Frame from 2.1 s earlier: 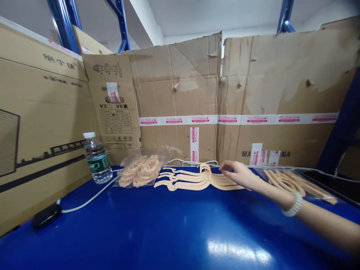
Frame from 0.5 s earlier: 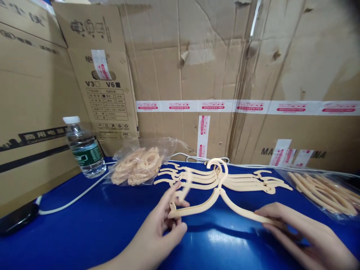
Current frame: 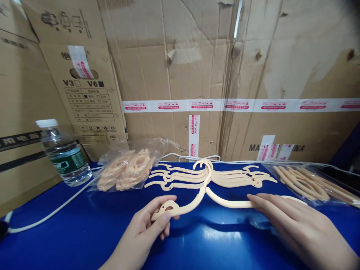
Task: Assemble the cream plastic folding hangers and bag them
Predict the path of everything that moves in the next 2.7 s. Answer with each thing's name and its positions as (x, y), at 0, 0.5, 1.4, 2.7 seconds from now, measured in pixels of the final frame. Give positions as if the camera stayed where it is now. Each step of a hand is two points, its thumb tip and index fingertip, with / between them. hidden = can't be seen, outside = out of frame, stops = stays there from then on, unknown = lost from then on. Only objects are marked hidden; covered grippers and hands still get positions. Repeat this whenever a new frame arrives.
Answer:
cream plastic folding hanger: (205, 189) (204, 184) (209, 249) (213, 234)
left hand: (175, 207)/(178, 200) (174, 209)/(175, 195) (190, 228)/(178, 222) outside/(204, 216)
right hand: (271, 215)/(247, 198) (260, 206)/(248, 189) outside/(225, 252) outside/(226, 235)

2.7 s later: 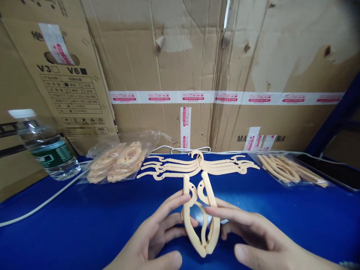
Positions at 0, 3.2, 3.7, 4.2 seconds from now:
cream plastic folding hanger: (201, 215) (204, 227) stops

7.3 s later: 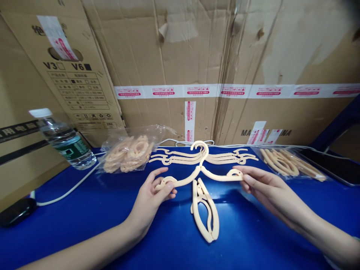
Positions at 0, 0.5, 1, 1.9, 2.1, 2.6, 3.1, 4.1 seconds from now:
cream plastic folding hanger: (205, 211) (205, 211) (205, 211) (205, 211) (205, 211) (205, 211) (197, 198) (192, 189)
cream plastic folding hanger: (200, 168) (201, 170) (208, 213) (203, 205) (204, 204) (223, 195) (219, 198) (213, 190)
left hand: (177, 181)/(169, 170) (178, 182)/(170, 174) (182, 185)/(175, 177) (193, 220)/(198, 204) (193, 211)/(196, 195) (195, 254)/(205, 202) (193, 269)/(212, 223) (186, 218)/(197, 198)
right hand: (242, 175)/(233, 169) (240, 174)/(237, 168) (235, 179)/(242, 175) (223, 227)/(207, 197) (225, 219)/(210, 194) (233, 199)/(219, 189) (225, 228)/(213, 190) unknown

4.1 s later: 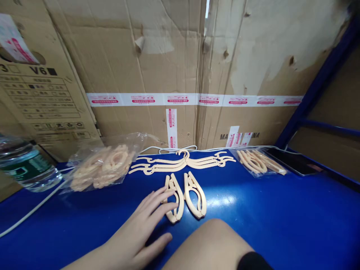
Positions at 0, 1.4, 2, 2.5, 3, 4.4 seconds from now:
cream plastic folding hanger: (187, 164) (188, 162) (194, 148) (185, 152) (184, 161) (181, 167)
left hand: (167, 231)/(179, 207) (169, 168)/(171, 170) (173, 160)/(177, 162) (160, 174)/(168, 170) (156, 198)/(173, 187) (160, 186)/(160, 177)

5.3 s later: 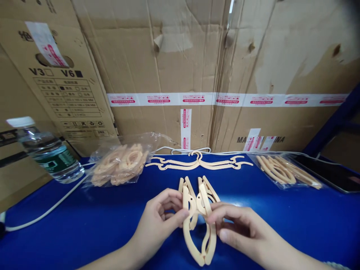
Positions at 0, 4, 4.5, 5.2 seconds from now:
cream plastic folding hanger: (199, 224) (230, 205) stops
left hand: (192, 211)/(186, 204) (185, 222)/(195, 233) (185, 222)/(194, 232) (170, 198)/(176, 201)

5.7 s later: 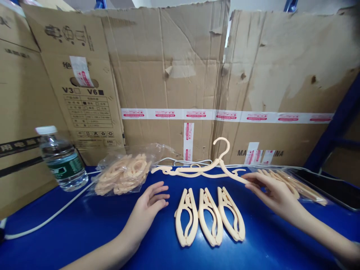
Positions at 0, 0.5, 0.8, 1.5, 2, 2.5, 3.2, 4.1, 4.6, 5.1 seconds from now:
cream plastic folding hanger: (219, 161) (204, 185) (203, 187) (204, 196) (204, 194) (212, 224) (207, 220) (209, 227) (219, 234) hidden
left hand: (168, 198)/(164, 184) (176, 207)/(169, 179) (177, 202)/(177, 192) (173, 199)/(173, 191) (173, 199)/(172, 191) (178, 203)/(177, 195) (185, 229)/(185, 206) (198, 267)/(203, 216) outside/(212, 232) outside/(208, 230)
right hand: (247, 184)/(243, 179) (244, 208)/(234, 201) (251, 206)/(234, 193) (263, 200)/(244, 193) (250, 198)/(244, 190) (243, 203)/(238, 186) (241, 250)/(225, 221) outside/(218, 233) (253, 262)/(229, 225) unknown

